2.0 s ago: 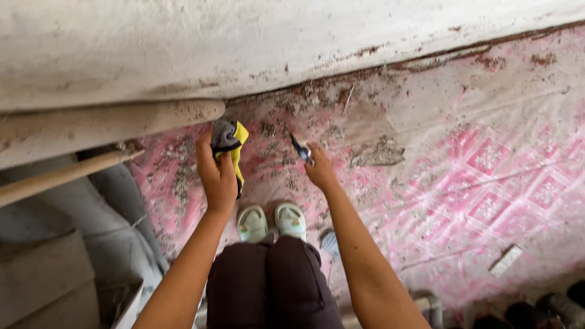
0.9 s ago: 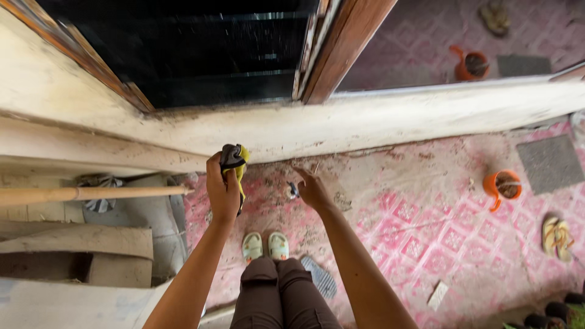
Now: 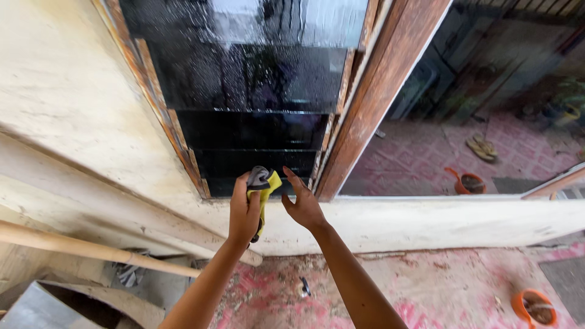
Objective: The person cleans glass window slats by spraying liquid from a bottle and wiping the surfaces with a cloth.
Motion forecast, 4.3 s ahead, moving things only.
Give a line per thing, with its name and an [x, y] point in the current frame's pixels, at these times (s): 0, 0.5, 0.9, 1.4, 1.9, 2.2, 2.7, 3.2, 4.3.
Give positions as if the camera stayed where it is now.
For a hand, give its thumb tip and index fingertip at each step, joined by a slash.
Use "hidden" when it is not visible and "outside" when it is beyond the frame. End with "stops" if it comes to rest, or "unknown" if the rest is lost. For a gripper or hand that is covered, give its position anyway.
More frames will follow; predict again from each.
yellow and gray cloth: [263, 189] [270, 160] [285, 147] [327, 111] outside outside outside hidden hidden
left hand: [256, 188]/[256, 173] [262, 157]/[263, 135] [253, 107]/[254, 108] [265, 74]/[260, 82] outside outside unknown
right hand: [283, 196]/[285, 166] [279, 164]/[277, 136] [306, 126]/[304, 125] [380, 69]/[354, 57] outside unknown

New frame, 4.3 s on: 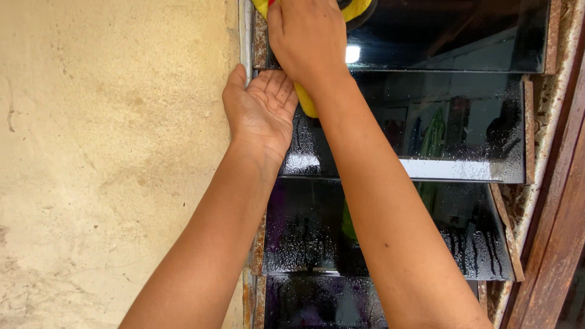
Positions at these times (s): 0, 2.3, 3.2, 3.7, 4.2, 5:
yellow and gray cloth: [315, 23] hidden [473, 54] [364, 70] [389, 99] [390, 47]
left hand: [236, 66]/[278, 65] [229, 68]/[274, 67] [259, 77]/[262, 75] [294, 64]/[295, 54] [357, 51]/[339, 38] [457, 33]/outside

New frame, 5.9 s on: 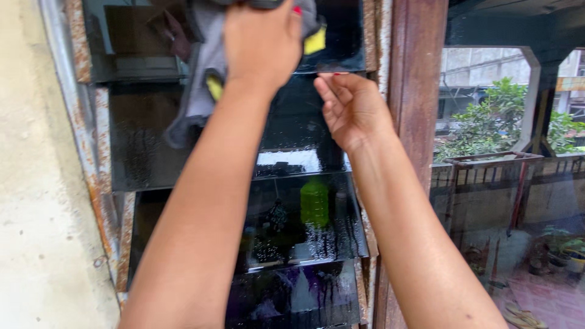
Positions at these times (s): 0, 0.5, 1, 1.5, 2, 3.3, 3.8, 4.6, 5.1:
yellow and gray cloth: [233, 50] [146, 65] [255, 69] [134, 103] [302, 100] [247, 93] [305, 88] [283, 101] [294, 101]
left hand: [295, 14]/[288, 11] [218, 12]/[211, 4] [301, 64]/[306, 39] [198, 51]/[195, 48] [332, 96]/[363, 50] [271, 79]/[292, 49] [344, 78]/[344, 63] [288, 100]/[291, 89] [318, 88]/[318, 67]
right hand: [338, 75]/[334, 71] [343, 92]/[336, 66] [399, 73]/[334, 69] [375, 78]/[332, 69] [425, 117]/[399, 97] [411, 103]/[398, 80] [384, 111]/[378, 81] stops

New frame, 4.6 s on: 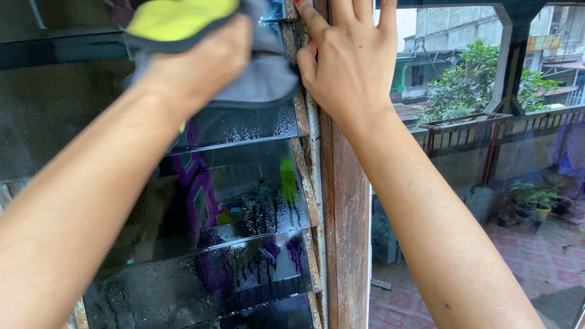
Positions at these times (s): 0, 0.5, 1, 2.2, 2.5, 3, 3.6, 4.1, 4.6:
yellow and gray cloth: [210, 46] [223, 45] [237, 24] [233, 24] [144, 26] outside outside [68, 37] [235, 40]
left hand: [217, 44]/[217, 30] [251, 29]/outside [274, 5]/outside outside outside outside outside [61, 12]/outside outside
right hand: [322, 46]/[313, 3] [321, 50]/[311, 7] [314, 44]/[313, 2] [325, 42]/outside [339, 39]/outside [319, 36]/outside [340, 38]/[331, 0] [348, 38]/[336, 1] outside

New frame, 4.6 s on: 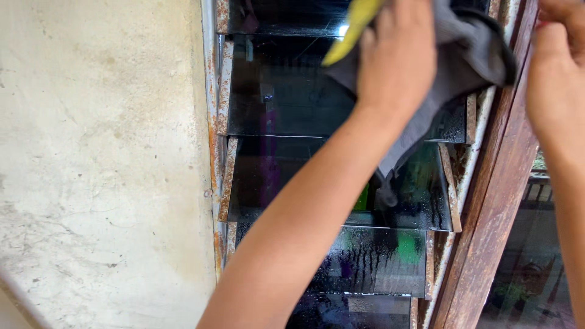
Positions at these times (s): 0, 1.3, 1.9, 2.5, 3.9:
yellow and gray cloth: [420, 69] [400, 1] [445, 46] [452, 110] [367, 131]
left hand: [425, 35]/outside outside [479, 28]/outside [468, 111]/[480, 63] [380, 130]/[385, 70]
right hand: [547, 41]/[536, 15] [467, 26]/outside [521, 36]/outside [561, 104]/[553, 68] [474, 232]/[496, 186]

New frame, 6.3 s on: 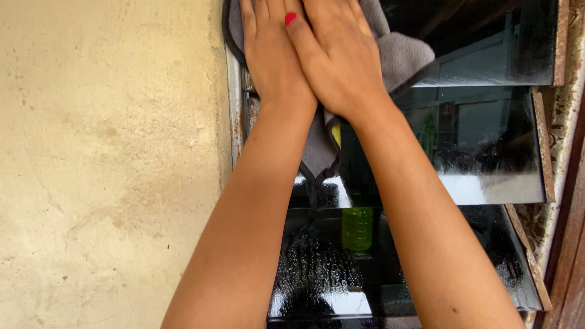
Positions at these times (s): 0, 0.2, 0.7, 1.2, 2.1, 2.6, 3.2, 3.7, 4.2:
yellow and gray cloth: [320, 55] [315, 86] [316, 80] [398, 46] [519, 70] [515, 118] [523, 181] [490, 106] [492, 44]
left hand: [306, 12]/outside [306, 41]/outside [310, 44]/[287, 2] outside [520, 34]/outside [530, 95]/[530, 46] [559, 189]/[563, 152] [424, 198]/[440, 167] [280, 54]/[303, 77]
right hand: [296, 20]/outside [294, 65]/[297, 14] [298, 57]/[302, 13] [411, 2]/outside [532, 34]/outside [577, 93]/[568, 61] [584, 132]/[540, 105] [582, 25]/[559, 7] [477, 14]/outside

